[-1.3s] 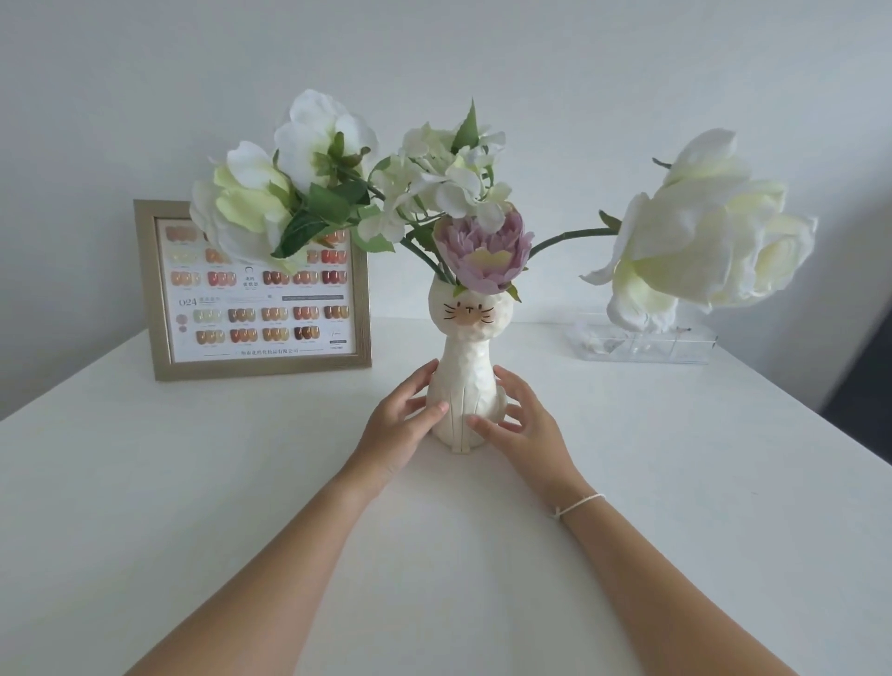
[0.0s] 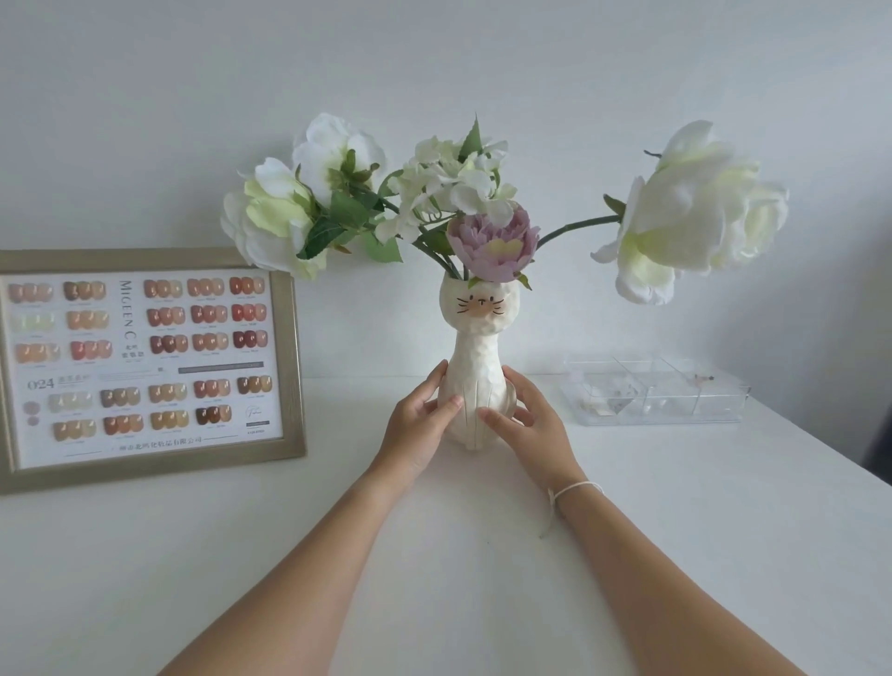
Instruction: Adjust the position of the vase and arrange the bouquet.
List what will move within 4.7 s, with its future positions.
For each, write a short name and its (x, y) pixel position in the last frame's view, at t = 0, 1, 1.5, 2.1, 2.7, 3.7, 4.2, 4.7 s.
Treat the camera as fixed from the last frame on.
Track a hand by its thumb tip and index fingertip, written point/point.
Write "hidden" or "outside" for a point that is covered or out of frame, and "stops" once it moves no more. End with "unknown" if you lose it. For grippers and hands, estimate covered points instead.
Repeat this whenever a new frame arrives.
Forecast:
large white rose: (697, 212) (673, 221) (671, 223) (662, 220) (647, 226) (579, 223) (574, 236) (579, 238)
white and pale green rose: (272, 217) (267, 226) (266, 229) (268, 229) (286, 198) (395, 221) (391, 230) (390, 236)
white flower with green sepals: (339, 158) (330, 162) (312, 153) (312, 153) (312, 153) (312, 153) (312, 153) (321, 171)
left hand: (460, 398)/(452, 359) (456, 397)/(448, 360) (435, 372)/(420, 343) (303, 242)/(284, 260) (293, 211)/(249, 200) (378, 234)/(367, 206) (353, 249)/(352, 209) (276, 151)/(251, 131)
right hand: (480, 412)/(494, 367) (475, 407)/(492, 365) (500, 398)/(525, 359) (637, 241)/(754, 198) (641, 221)/(698, 186) (587, 196)/(605, 180) (581, 208)/(605, 199) (591, 221)/(612, 199)

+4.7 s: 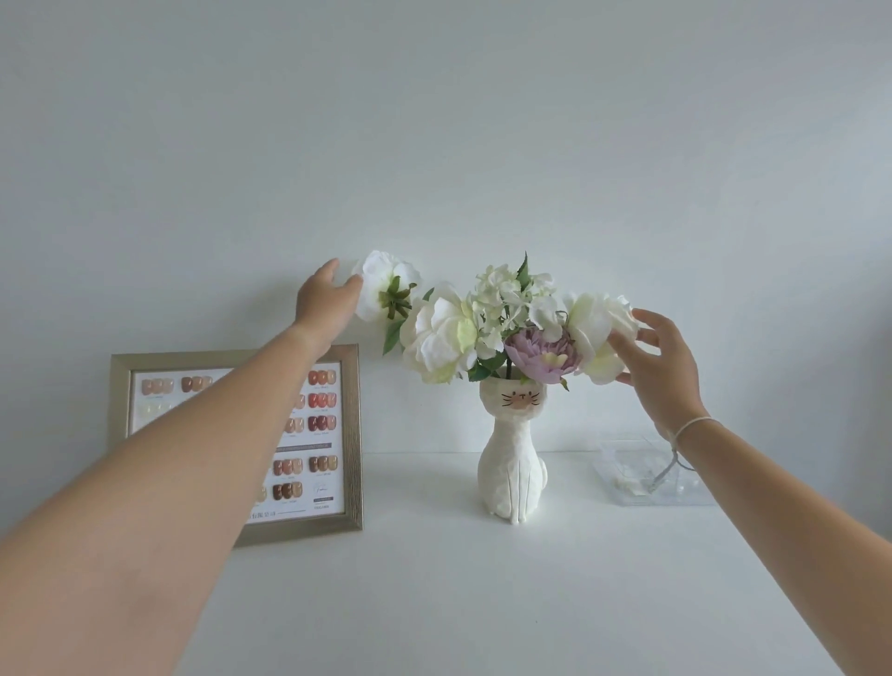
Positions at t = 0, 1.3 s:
white flower with green sepals: (386, 286) (466, 289)
left hand: (355, 275)/(334, 258) (458, 272)/(469, 279)

